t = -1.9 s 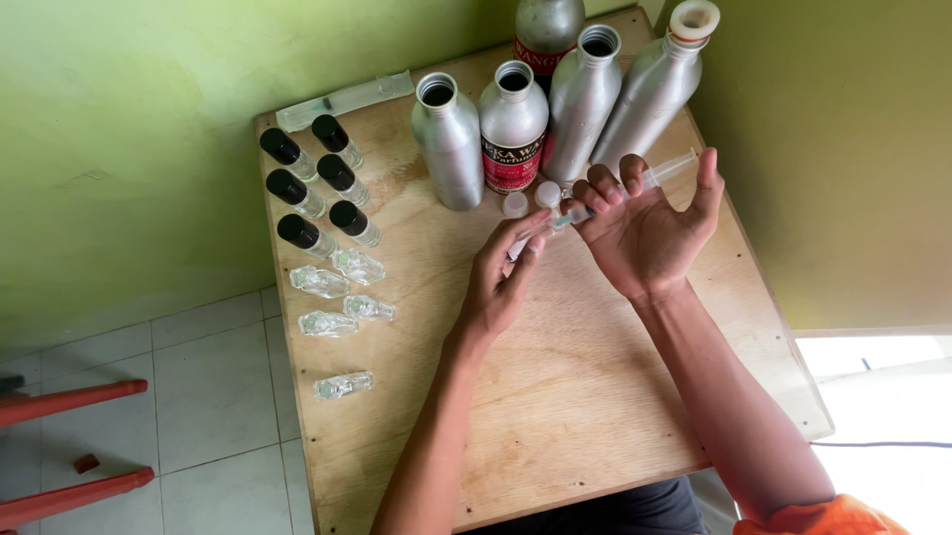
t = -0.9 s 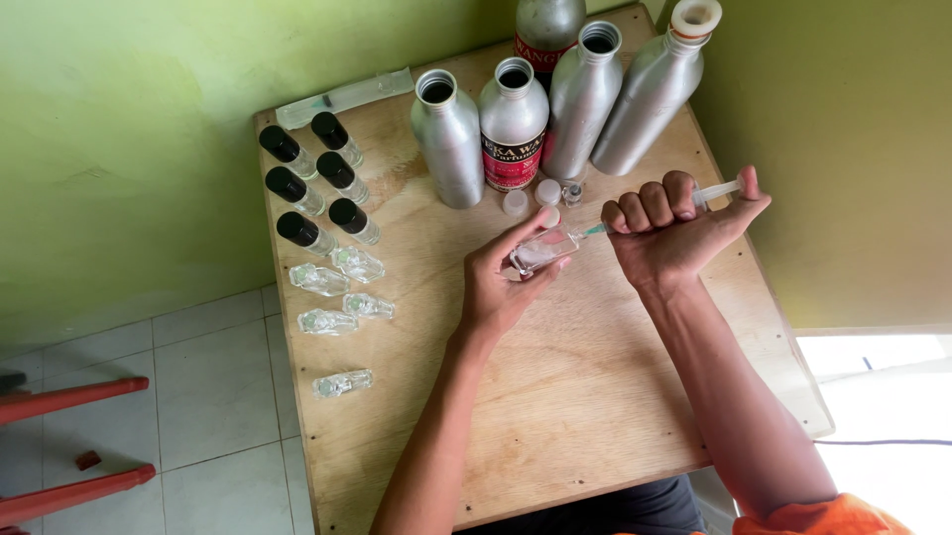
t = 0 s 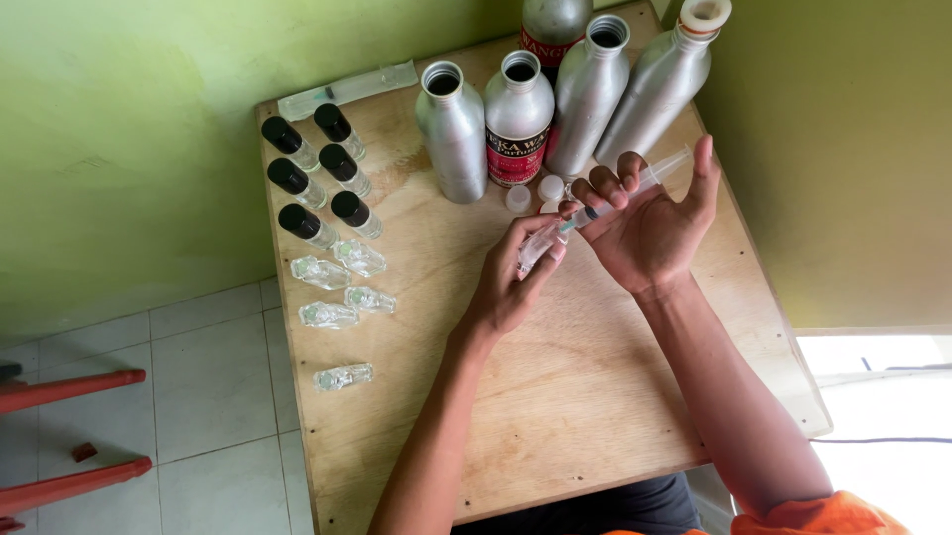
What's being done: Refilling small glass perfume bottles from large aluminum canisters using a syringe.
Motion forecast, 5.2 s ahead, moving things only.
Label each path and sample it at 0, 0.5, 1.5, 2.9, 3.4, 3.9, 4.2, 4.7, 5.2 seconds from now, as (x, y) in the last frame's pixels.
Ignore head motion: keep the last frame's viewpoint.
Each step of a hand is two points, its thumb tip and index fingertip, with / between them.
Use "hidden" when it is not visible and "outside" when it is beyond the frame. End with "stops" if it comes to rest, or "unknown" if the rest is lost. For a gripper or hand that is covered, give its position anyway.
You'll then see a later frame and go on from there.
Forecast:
clear plastic syringe: (625, 189) (635, 196) (659, 204) (639, 195) (645, 211) (654, 208) (652, 210) (660, 208) (651, 203)
small clear glass perfume bottle: (537, 248) (542, 254) (551, 257) (544, 252) (548, 255) (545, 253) (554, 258) (548, 254) (543, 248)
left hand: (572, 247)/(570, 211) (577, 266)/(553, 224) (580, 267)/(571, 240) (577, 264)/(561, 217) (579, 266)/(568, 227) (562, 248)/(574, 227) (580, 279)/(571, 226) (579, 270)/(559, 232) (575, 261)/(563, 218)
right hand: (717, 148)/(634, 190) (726, 156)/(650, 188) (741, 157)/(690, 216) (723, 158)/(648, 191) (725, 169)/(667, 224) (733, 169)/(675, 222) (731, 169)/(673, 222) (737, 168)/(691, 220) (734, 166)/(675, 215)

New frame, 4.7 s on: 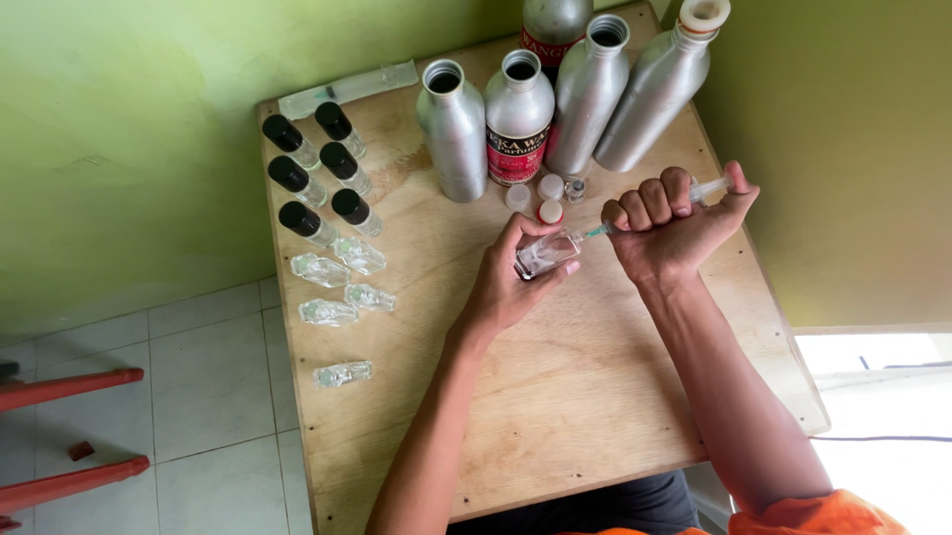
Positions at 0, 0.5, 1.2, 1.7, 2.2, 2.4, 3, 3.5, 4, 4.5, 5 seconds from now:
clear plastic syringe: (656, 207) (647, 201) (625, 193) (625, 207) (620, 209) (621, 209) (651, 213) (627, 210) (599, 183) (629, 201) (631, 207)
small clear glass perfume bottle: (546, 253) (541, 247) (534, 244) (541, 254) (540, 257) (539, 253) (542, 257) (532, 253) (524, 245) (536, 253) (535, 256)
left hand: (576, 268)/(557, 231) (573, 260)/(561, 217) (565, 253)/(545, 207) (571, 264)/(548, 226) (571, 264)/(565, 241) (568, 258)/(562, 236) (568, 266)/(563, 244) (567, 261)/(558, 241) (519, 214)/(545, 238) (532, 225)/(556, 247) (531, 227)/(556, 249)
right hand: (732, 166)/(687, 218) (728, 164)/(671, 213) (720, 156)/(637, 182) (701, 165)/(642, 216) (705, 164)/(640, 214) (706, 161)/(632, 220) (726, 173)/(675, 228) (713, 166)/(651, 222) (677, 145)/(601, 179) (693, 162)/(644, 214) (696, 167)/(654, 218)

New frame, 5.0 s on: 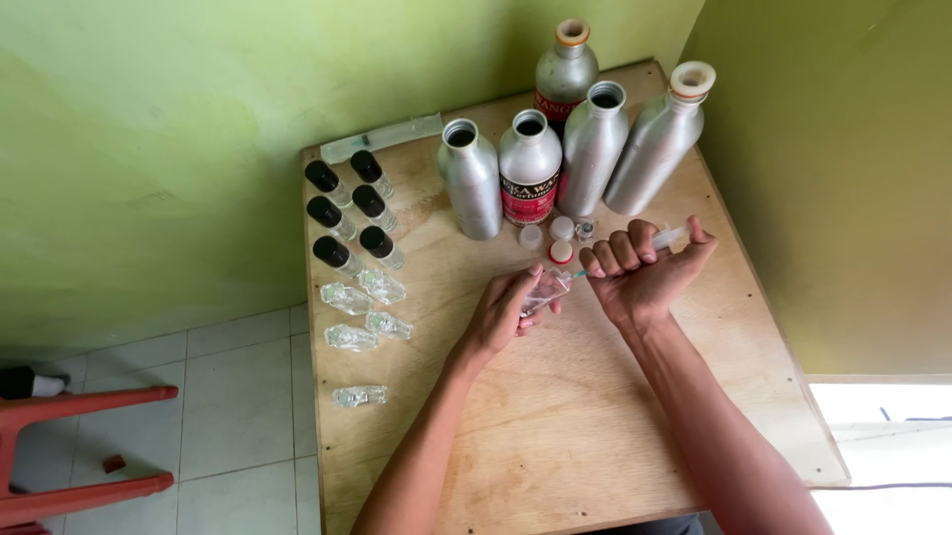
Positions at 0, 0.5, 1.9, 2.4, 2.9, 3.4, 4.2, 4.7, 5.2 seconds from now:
clear plastic syringe: (631, 251) (628, 247) (648, 244) (631, 234) (632, 258) (634, 257) (605, 243) (635, 258) (611, 238)
small clear glass perfume bottle: (541, 293) (539, 294) (561, 298) (545, 288) (547, 292) (544, 291) (535, 289) (539, 294) (527, 288)
left hand: (537, 266)/(562, 286) (536, 267)/(562, 288) (582, 312)/(578, 268) (570, 300)/(557, 258) (571, 303)/(565, 266) (567, 301)/(561, 265) (564, 293)/(551, 262) (564, 300)/(559, 271) (556, 288)/(547, 260)
right hand: (690, 217)/(653, 262) (691, 213)/(644, 251) (698, 215)/(677, 210) (685, 211)/(647, 188) (701, 219)/(656, 267) (695, 223)/(664, 265) (672, 206)/(611, 250) (697, 221)/(660, 270) (675, 207)/(634, 198)

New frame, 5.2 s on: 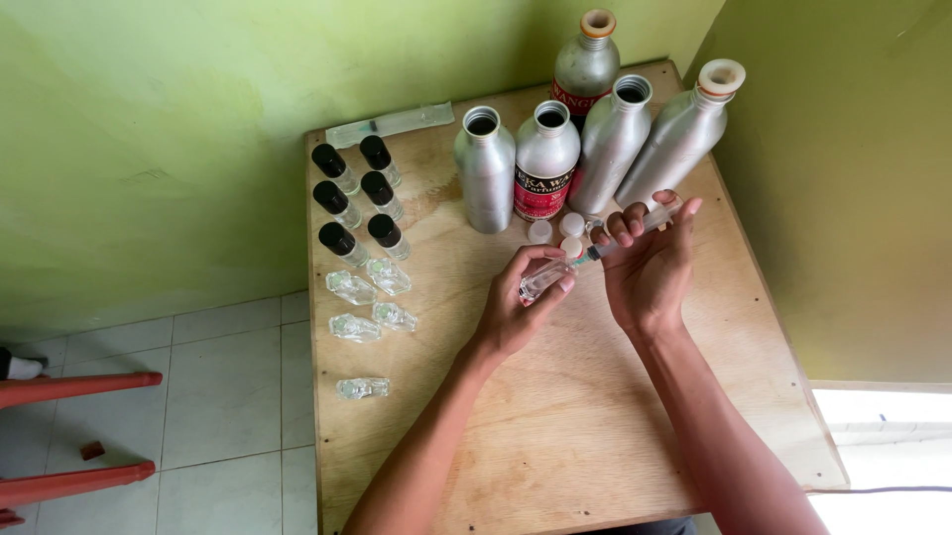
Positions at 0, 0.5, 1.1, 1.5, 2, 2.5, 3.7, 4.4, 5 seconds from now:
clear plastic syringe: (631, 232) (672, 193) (559, 33) (495, 67) (485, 90) stops
small clear glass perfume bottle: (543, 279) (539, 275) (536, 274) (526, 268) (541, 287) (530, 294) stops
left hand: (572, 280)/(564, 252) (563, 275)/(556, 247) (557, 271)/(553, 259) (526, 258)/(532, 261) (521, 290)/(558, 254) (506, 299)/(542, 264) (518, 290)/(551, 267) (512, 284)/(548, 265) (512, 284)/(548, 263)
right hand: (699, 203)/(657, 192) (739, 181)/(713, 144) (605, 8)/outside (511, 29)/(479, 18) (492, 72)/(458, 79) (495, 64)/(464, 78) (492, 50)/(454, 52) (498, 50)/(462, 52) (499, 49)/(467, 57)

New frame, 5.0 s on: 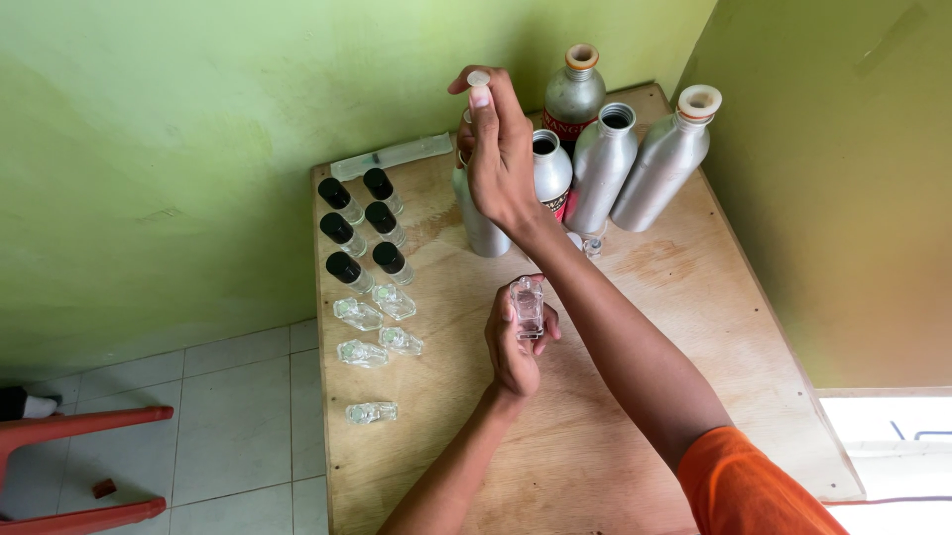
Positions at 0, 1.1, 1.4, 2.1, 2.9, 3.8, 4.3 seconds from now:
clear plastic syringe: (474, 122) (469, 118) (473, 97) (485, 97) (676, 220) (655, 240) (649, 264)
small clear glass perfume bottle: (528, 309) (530, 301) (532, 301) (535, 303) (530, 295) (543, 291) (557, 308)
left hand: (507, 307)/(542, 284) (514, 295)/(551, 288) (513, 292)/(552, 277) (517, 292)/(556, 285) (567, 306)/(537, 277) (570, 297)/(556, 265) (579, 319)/(574, 288)
right hand: (483, 92)/(454, 98) (476, 103)/(449, 88) (470, 95)/(451, 56) (494, 80)/(471, 70) (690, 219)/(728, 186) (661, 237)/(689, 212) (749, 228)/(677, 278)

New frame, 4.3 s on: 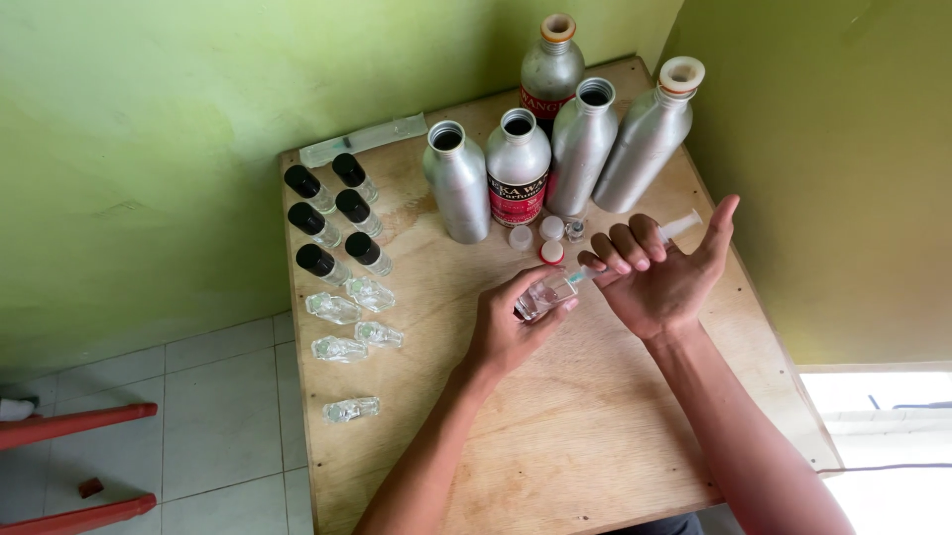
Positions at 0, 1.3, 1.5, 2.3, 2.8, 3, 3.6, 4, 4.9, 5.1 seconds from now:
clear plastic syringe: (637, 248) (640, 236) (639, 237) (662, 263) (677, 262) (668, 259) (632, 238) (652, 253) (637, 239) (636, 245)
left hand: (568, 306)/(561, 274) (553, 289)/(567, 260) (574, 300)/(561, 249) (581, 315)/(575, 280) (581, 313)/(576, 283) (582, 318)/(575, 279) (571, 301)/(571, 264) (587, 319)/(584, 278) (573, 304)/(564, 264) (573, 304)/(569, 266)
right hand: (739, 207)/(665, 261) (692, 220)/(650, 219) (683, 223)/(649, 215) (739, 226)/(687, 277) (743, 231)/(701, 275) (742, 224)/(694, 272) (675, 215)/(658, 203) (698, 225)/(678, 209) (710, 208)/(645, 194) (722, 210)/(647, 259)

